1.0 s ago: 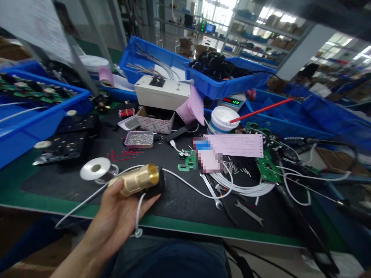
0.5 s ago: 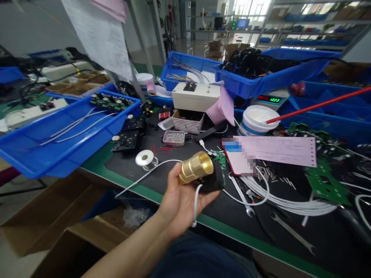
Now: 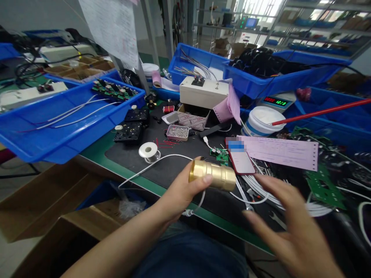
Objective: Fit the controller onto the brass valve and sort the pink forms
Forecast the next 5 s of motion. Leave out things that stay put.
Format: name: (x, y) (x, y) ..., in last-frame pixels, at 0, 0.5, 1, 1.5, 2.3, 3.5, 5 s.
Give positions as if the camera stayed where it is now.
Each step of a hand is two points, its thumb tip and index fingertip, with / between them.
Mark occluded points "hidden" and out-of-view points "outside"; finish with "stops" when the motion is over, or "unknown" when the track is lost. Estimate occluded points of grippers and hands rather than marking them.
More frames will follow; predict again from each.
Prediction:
brass valve with black controller: (212, 176) (213, 179) (214, 179) (222, 180) (195, 183) (195, 173) (198, 174)
left hand: (212, 174)/(206, 159) (194, 187)/(193, 168) (198, 184)/(196, 165) (190, 184)/(187, 174) (203, 191)/(196, 169) (196, 156)/(196, 157) (194, 161)/(190, 159)
right hand: (254, 214)/(259, 180) (213, 188)/(215, 180) (221, 180)/(214, 176) (213, 190)/(222, 175) (209, 202)/(208, 187) (253, 153)/(248, 145) (257, 155)/(255, 151)

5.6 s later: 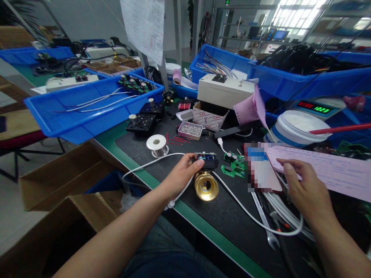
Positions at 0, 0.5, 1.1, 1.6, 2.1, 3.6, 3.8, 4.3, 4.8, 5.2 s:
right hand: (286, 167)/(281, 162) (285, 167)/(281, 161) (285, 168)/(281, 162) (285, 168)/(280, 162) (287, 165)/(275, 162) (292, 165)/(284, 161) stops

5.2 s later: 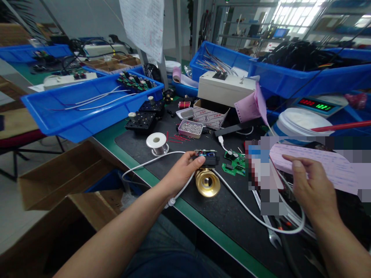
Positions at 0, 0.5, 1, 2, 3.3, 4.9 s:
brass valve with black controller: (208, 175) (208, 175) (207, 175) (205, 175) (203, 160) (203, 160)
left hand: (205, 156)/(203, 155) (205, 156)/(203, 155) (205, 157)/(203, 155) (204, 155)/(203, 155) (157, 214)/(160, 202) unknown
right hand: (295, 163)/(288, 158) (295, 164)/(288, 158) (294, 164)/(287, 158) (294, 163)/(285, 158) (293, 175)/(280, 173) unknown

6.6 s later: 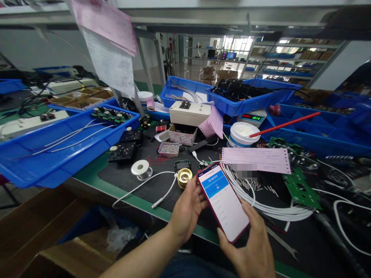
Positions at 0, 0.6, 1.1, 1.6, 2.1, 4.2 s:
smartphone in red case: (223, 202) (216, 201) (216, 199) (217, 201) (226, 213) hidden
left hand: (192, 180)/(209, 175) (200, 181)/(217, 182) (202, 178)/(217, 180) (204, 178)/(220, 180) (214, 185)/(225, 198) unknown
right hand: (223, 226)/(246, 204) (225, 216)/(223, 200) (223, 216)/(222, 199) (237, 206)/(225, 201) (240, 206)/(216, 203) (340, 88)/(344, 91)

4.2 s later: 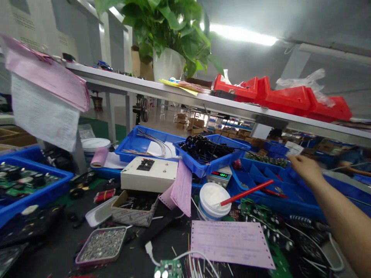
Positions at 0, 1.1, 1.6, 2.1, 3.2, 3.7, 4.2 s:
black box with black cord: hidden hidden (252, 193) hidden outside outside outside
flat black bar: (159, 225) (159, 225) (159, 225) (159, 225) (191, 187) outside outside
long white cable: (197, 253) (197, 253) (197, 253) outside outside outside outside

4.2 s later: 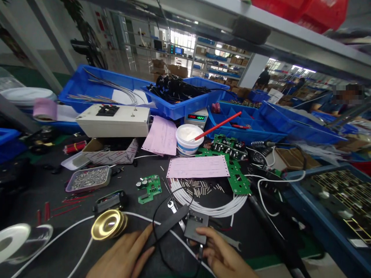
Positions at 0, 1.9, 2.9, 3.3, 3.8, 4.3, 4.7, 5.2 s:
long pink form: (198, 167) (198, 167) (216, 173) (187, 196) (140, 232) (143, 218) (151, 222) (147, 237)
folded pink forms: (161, 136) (161, 136) (161, 136) (161, 136) (161, 136) (164, 138) (157, 144) (147, 165)
black box with black cord: (197, 227) (204, 211) (204, 211) hidden hidden hidden hidden hidden
flat black bar: (167, 225) (160, 236) (160, 236) (160, 236) (160, 236) (160, 236) hidden hidden
right hand: (205, 257)/(195, 233) (198, 207)/(194, 207) (222, 194)/(217, 185) unknown

